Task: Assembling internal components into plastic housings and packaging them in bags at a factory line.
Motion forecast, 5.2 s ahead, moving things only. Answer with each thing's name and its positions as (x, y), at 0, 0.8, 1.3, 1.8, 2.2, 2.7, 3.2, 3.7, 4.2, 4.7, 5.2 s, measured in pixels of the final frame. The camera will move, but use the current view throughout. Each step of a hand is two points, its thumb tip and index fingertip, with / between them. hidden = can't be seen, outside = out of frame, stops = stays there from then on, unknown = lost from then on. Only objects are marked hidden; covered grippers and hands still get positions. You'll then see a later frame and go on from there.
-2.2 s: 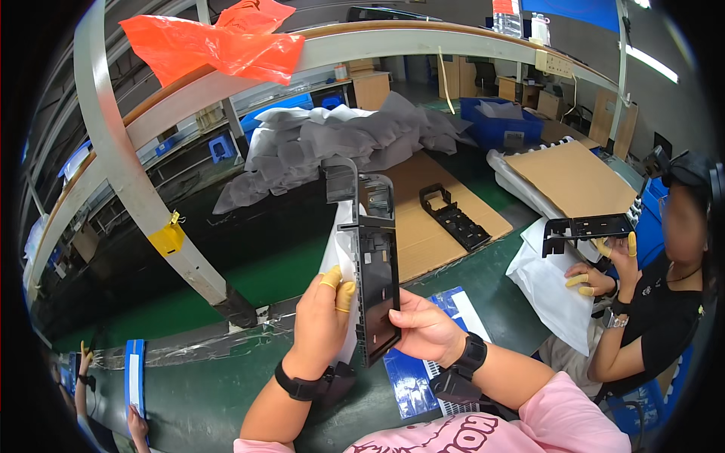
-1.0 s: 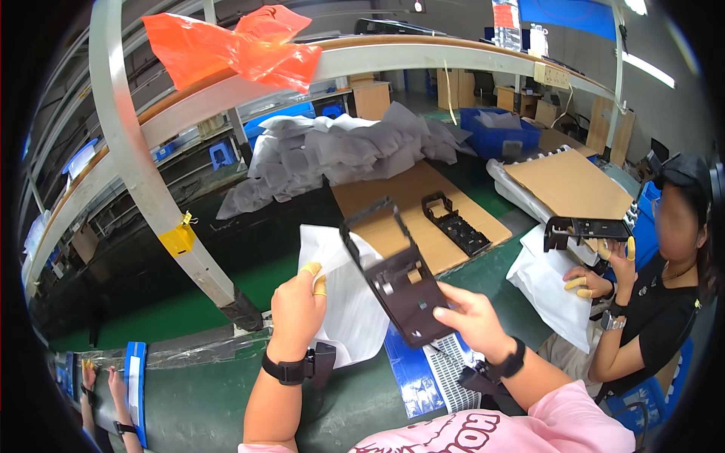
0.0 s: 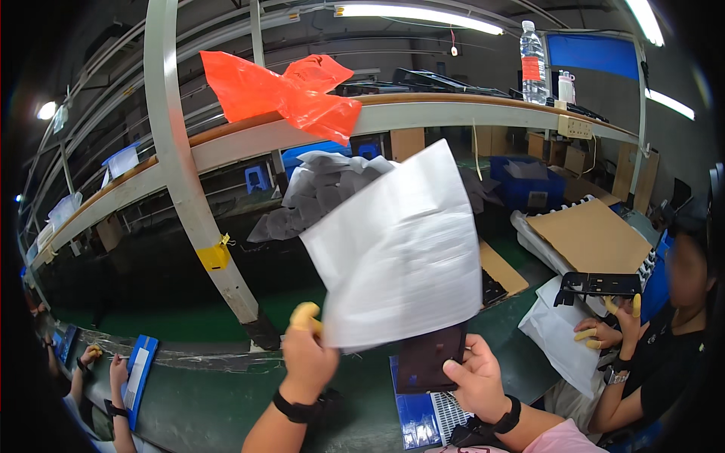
black plastic housing: (431, 353) (377, 348) (308, 362) hidden hidden hidden hidden hidden hidden hidden hidden
white foam bag: (399, 255) (379, 345) (342, 365) (303, 371) (285, 362) (292, 361) (302, 389) (381, 172) (393, 178) hidden hidden
left hand: (335, 327)/(317, 308) (361, 354)/(342, 326) (295, 345)/(285, 319) (242, 333)/(231, 308) (232, 338)/(227, 317) (286, 406)/(277, 382) (248, 395)/(256, 390) (248, 391)/(255, 382) (255, 396)/(260, 385) outside outside
right hand: (448, 365)/(448, 340) (388, 389)/(391, 346) (345, 362)/(331, 356) (325, 346)/(312, 333) (324, 349)/(314, 338) (311, 324)/(305, 322) (358, 385)/(317, 370) (407, 158)/(410, 161) (389, 245)/(387, 245) (488, 397)/(469, 375) (460, 385)/(461, 363)

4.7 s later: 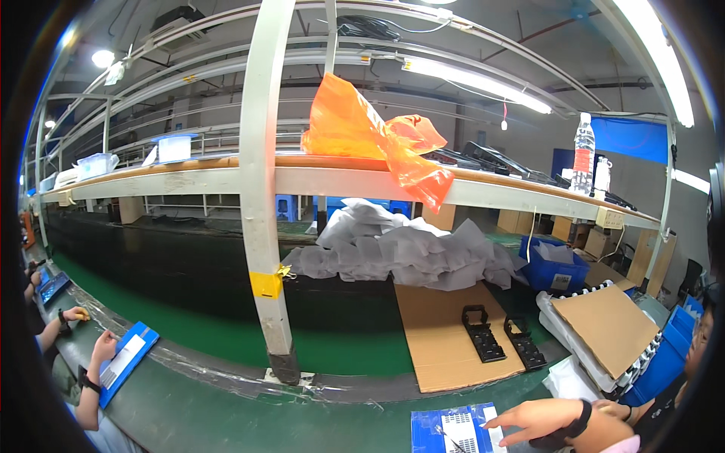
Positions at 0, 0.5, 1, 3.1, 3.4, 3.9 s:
metal tweezers: (453, 442) (453, 442) (446, 441) hidden hidden (595, 371)
right hand: (504, 452)/(488, 434) (469, 444)/(473, 426) (459, 451)/(467, 439) unknown

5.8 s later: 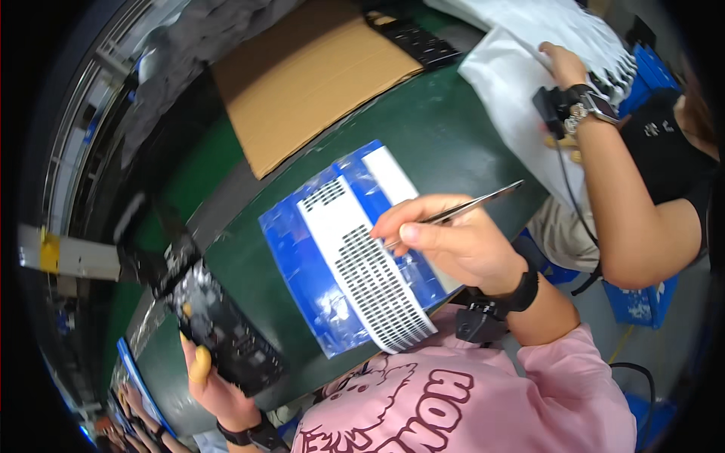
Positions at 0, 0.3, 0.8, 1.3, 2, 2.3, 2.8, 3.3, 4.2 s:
black plastic housing: (204, 306) (235, 275) (224, 263) (236, 258) (229, 269) (217, 275) (201, 286) stops
metal tweezers: (455, 212) (412, 199) (388, 140) (387, 141) (350, 179) (314, 270) (305, 282) stops
left hand: (199, 348)/(192, 309) (204, 302)/(223, 269) (211, 297)/(220, 269) (215, 295)/(226, 266) (225, 296)/(234, 266) (226, 300)/(234, 265) (224, 303)/(227, 266) (222, 303)/(227, 268) (245, 324)/(226, 268)
right hand: (405, 238)/(384, 226) (365, 209)/(353, 195) (357, 155)/(366, 149) (358, 162)/(365, 155) (332, 204)/(338, 197) (279, 307)/(282, 288) (279, 313)/(280, 291) stops

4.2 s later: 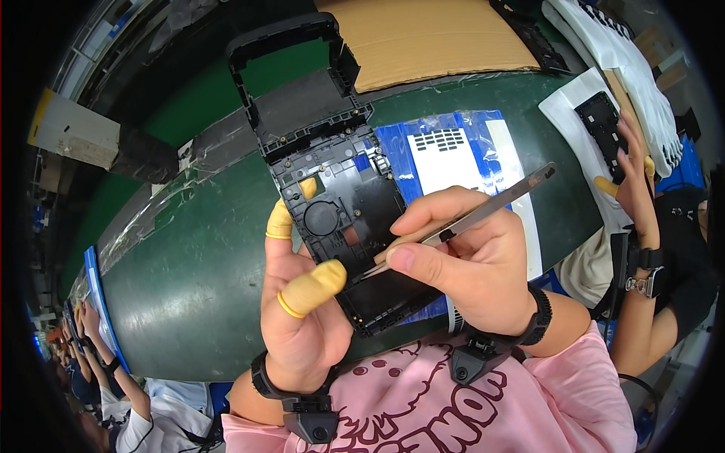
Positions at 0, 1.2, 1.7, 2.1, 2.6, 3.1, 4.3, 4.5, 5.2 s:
black plastic housing: (335, 193) (344, 203) (344, 194) (362, 204) (345, 207) (327, 210) (326, 128) (254, 39) outside
metal tweezers: (455, 224) (504, 120) (523, 128) (463, 215) (458, 213) (449, 211) (549, 157) (543, 157) (544, 164)
left hand: (337, 269)/(306, 182) (243, 238)/(292, 195) (277, 227)/(302, 185) (304, 228)/(324, 187) unknown
right hand: (392, 255)/(397, 230) (482, 119)/(481, 118) (499, 133)/(495, 126) (405, 236)/(406, 208) (411, 235)/(413, 199) (407, 232)/(405, 198) (537, 148)/(531, 144) (528, 152)/(524, 148) (521, 164)/(519, 159)

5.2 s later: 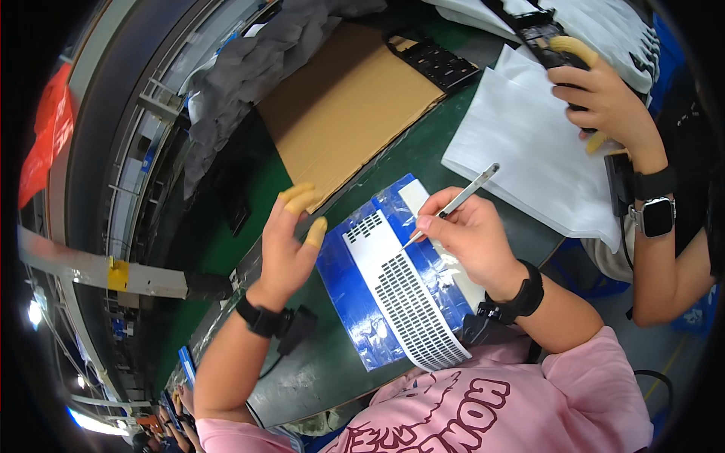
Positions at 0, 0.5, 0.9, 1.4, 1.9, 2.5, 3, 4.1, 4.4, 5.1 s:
black plastic housing: (433, 60) (427, 62) (319, 92) (234, 347) (244, 328) (266, 308) (263, 337) (266, 417) (263, 414) (269, 394)
metal tweezers: (451, 206) (447, 206) (444, 206) (424, 202) (401, 185) (406, 187) (344, 325) (369, 406) (363, 405) (343, 353)
left hand: (318, 219)/(315, 192) (416, 69)/(404, 79) (294, 102)/(296, 102) (234, 345)/(235, 315) (235, 335)/(243, 312) (255, 326)/(260, 301) (272, 335)/(273, 304) (277, 398)/(281, 352) (280, 398)/(275, 354) (315, 406)/(270, 347)

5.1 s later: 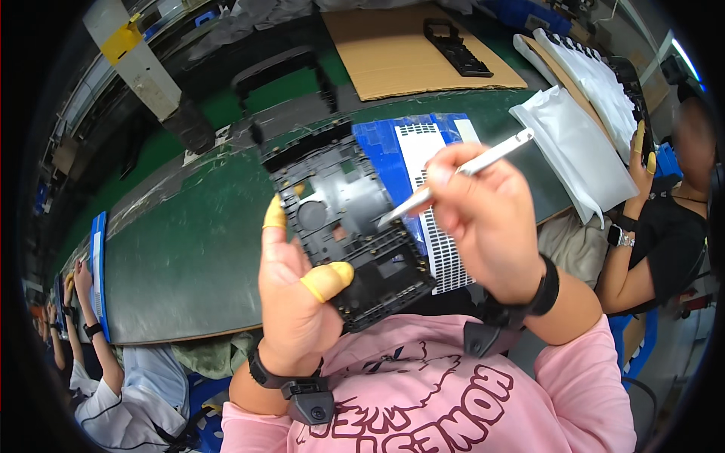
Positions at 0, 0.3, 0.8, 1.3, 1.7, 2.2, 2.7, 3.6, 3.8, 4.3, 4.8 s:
black plastic housing: (334, 204) (286, 161) (306, 186) (316, 182) (328, 178) (318, 170) (320, 174) (325, 179) (327, 180) (349, 195) (292, 58)
metal tweezers: (457, 178) (462, 119) (451, 115) (447, 116) (396, 179) (390, 170) (390, 168) (415, 158) (442, 148) (528, 147) (580, 203)
left hand: (352, 271)/(295, 182) (295, 218)/(251, 165) (279, 198)/(272, 175) (272, 184)/(294, 164) (284, 186)/(307, 163) (282, 185)/(306, 155) (281, 189)/(304, 161) (311, 206)/(306, 172) (309, 200)/(312, 170) (333, 209)/(338, 178) (275, 56)/(263, 53)
right hand: (436, 170)/(431, 165) (440, 122)/(442, 120) (430, 120)/(431, 117) (427, 126)/(426, 125) (364, 200)/(363, 182) (367, 188)/(363, 171) (366, 186)/(363, 168) (404, 159)/(403, 149) (436, 145)/(433, 134) (527, 140)/(521, 130) (572, 199)/(570, 191)

